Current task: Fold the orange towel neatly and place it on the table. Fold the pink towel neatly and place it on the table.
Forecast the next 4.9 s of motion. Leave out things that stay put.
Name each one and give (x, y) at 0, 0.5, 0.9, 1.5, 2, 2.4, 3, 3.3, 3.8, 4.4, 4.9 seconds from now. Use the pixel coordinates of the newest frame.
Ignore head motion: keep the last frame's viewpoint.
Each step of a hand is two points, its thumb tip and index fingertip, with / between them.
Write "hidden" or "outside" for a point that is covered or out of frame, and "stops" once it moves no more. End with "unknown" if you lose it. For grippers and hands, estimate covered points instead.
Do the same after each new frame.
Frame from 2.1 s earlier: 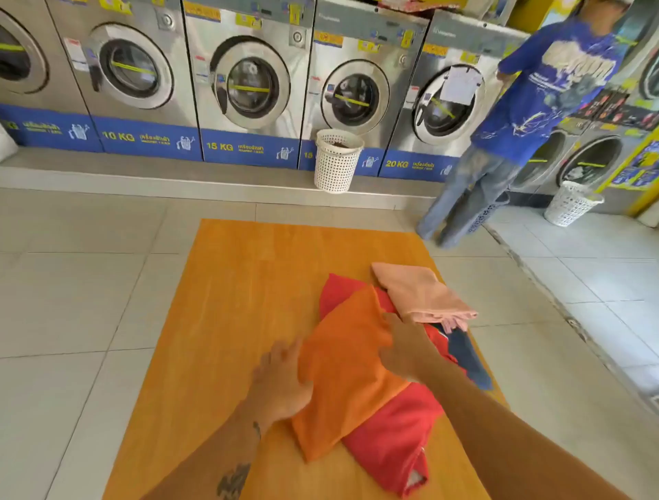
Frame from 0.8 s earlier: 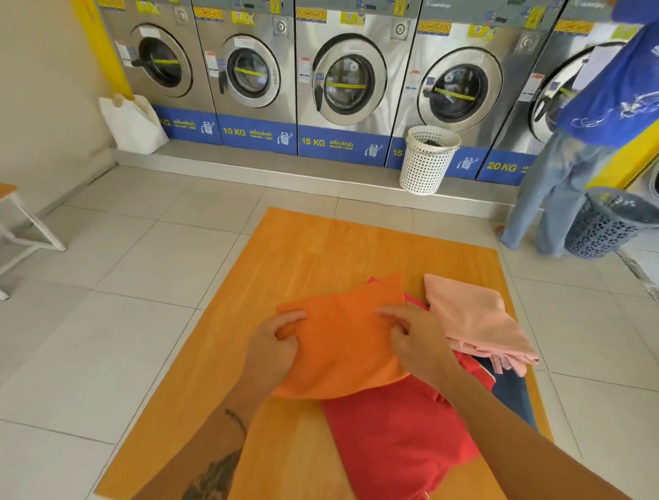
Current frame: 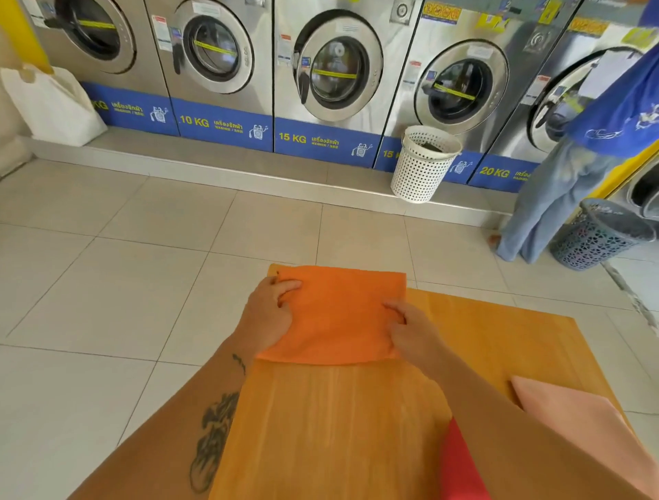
pink folded cloth: (582, 428) (582, 428) (582, 428) (609, 460) outside outside outside outside (396, 458) (331, 411) (324, 417)
left hand: (284, 302)/(302, 281) (291, 327)/(298, 309) (441, 443)/(445, 409) outside/(555, 493) outside outside outside outside (306, 412)/(331, 398) (285, 412)/(283, 359) (428, 477)/(434, 435)
right hand: (393, 321)/(384, 298) (407, 377)/(402, 335) (554, 475)/(532, 416) outside outside/(616, 458) (572, 429)/(538, 394) (652, 467)/(617, 395) outside/(658, 434) (472, 420)/(449, 379) (394, 448)/(393, 398) outside/(565, 464)

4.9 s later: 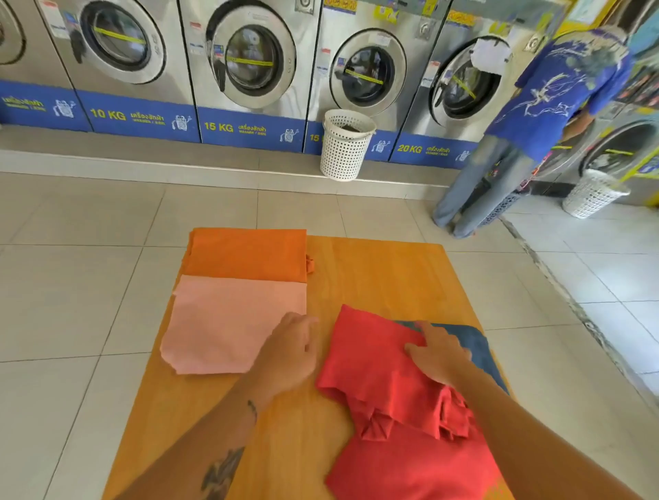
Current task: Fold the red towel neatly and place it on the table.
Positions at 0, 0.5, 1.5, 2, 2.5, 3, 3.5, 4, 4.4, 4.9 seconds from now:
red folded garment: (386, 371) (398, 374) (240, 443) (237, 457) (226, 423) stops
red folded garment with white trim: (412, 466) (412, 466) (412, 466) (412, 466) (423, 480) (430, 499) outside outside outside (198, 490)
left hand: (312, 340)/(319, 318) (370, 350)/(363, 307) (168, 440)/(177, 395) (164, 433)/(178, 399) (368, 462)/(373, 410) (374, 494)/(381, 433) outside/(348, 496) (134, 491)/(151, 477) outside/(151, 481) (231, 482)/(233, 427)
right hand: (407, 347)/(414, 327) (435, 369)/(433, 350) (288, 404)/(283, 366) (320, 417)/(312, 372) (459, 445)/(466, 396) (451, 444)/(445, 379) (452, 471)/(439, 407) outside/(289, 489) outside outside/(335, 454)

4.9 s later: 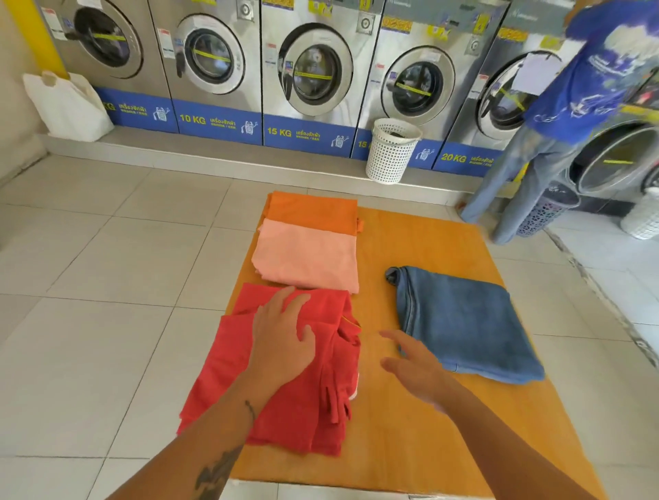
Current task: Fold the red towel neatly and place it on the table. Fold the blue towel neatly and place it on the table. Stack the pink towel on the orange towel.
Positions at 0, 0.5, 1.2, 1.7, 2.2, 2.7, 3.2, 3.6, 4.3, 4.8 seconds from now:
pink folded cloth: (307, 256) (307, 256) (307, 256) (307, 256) (307, 256) (307, 256) (308, 253) (307, 224) (309, 207) (310, 207)
folded blue denim: (463, 323) (453, 323) (449, 282) (439, 264) (448, 262) stops
left hand: (306, 328)/(308, 296) (423, 330)/(410, 301) (419, 282)/(422, 258) (410, 266)/(406, 248) (378, 265)/(387, 250) (275, 250)/(284, 233) (275, 254)/(281, 234) (272, 224)/(278, 199) (285, 215)/(282, 203) (265, 292)/(268, 276)
right hand: (382, 359)/(377, 330) (503, 345)/(512, 318) (486, 298)/(482, 267) (478, 282)/(475, 262) (462, 284)/(457, 260) (371, 271)/(372, 256) (337, 252)/(353, 243) (344, 238)/(334, 218) (336, 225)/(343, 211) (336, 289)/(344, 275)

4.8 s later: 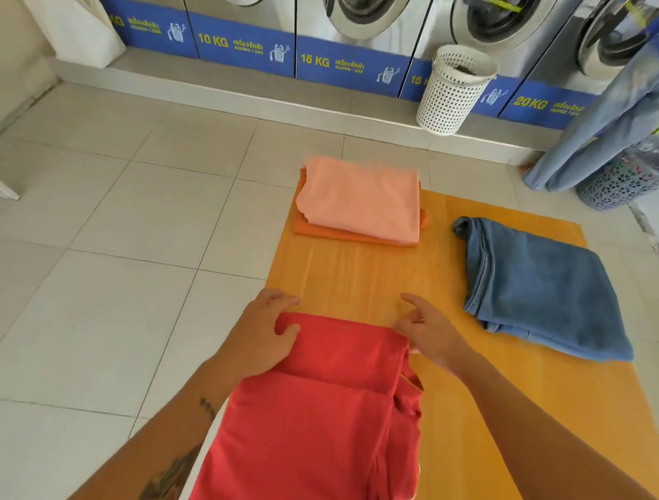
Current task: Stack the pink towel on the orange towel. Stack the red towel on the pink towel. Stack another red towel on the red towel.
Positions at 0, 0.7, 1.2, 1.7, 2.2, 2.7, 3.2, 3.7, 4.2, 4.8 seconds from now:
red folded garment: (345, 353) (364, 337) (357, 333) (377, 212) (357, 186) (360, 184) (362, 206) stops
red folded garment with white trim: (309, 438) (309, 438) (309, 438) (309, 438) (310, 452) (311, 467) (312, 482) (356, 446) (377, 408) (369, 392)
left hand: (297, 326)/(301, 298) (318, 310)/(309, 268) (327, 321)/(322, 278) (339, 210)/(335, 165) (337, 192)/(324, 166) (312, 215)/(304, 187) (291, 376)/(294, 341) (307, 366)/(310, 331) (323, 383)/(313, 336) (322, 356)/(333, 321)
right hand: (391, 323)/(400, 297) (404, 323)/(418, 278) (380, 331)/(396, 294) (415, 224)/(422, 181) (388, 209)/(402, 187) (398, 217)/(407, 192) (381, 377)/(375, 353) (401, 386)/(391, 341) (421, 381)/(441, 334) (413, 382)/(392, 347)

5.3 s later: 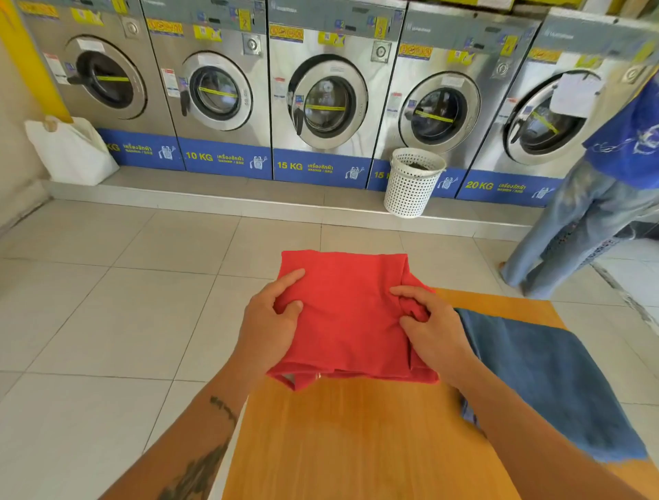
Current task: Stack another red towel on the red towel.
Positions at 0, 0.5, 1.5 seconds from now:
red folded garment with white trim: (348, 316) (339, 288) (336, 291)
left hand: (298, 296)/(302, 264) (301, 277)/(304, 262) (303, 273)/(296, 259)
right hand: (405, 320)/(389, 288) (389, 304)/(373, 278) (360, 278)/(372, 265)

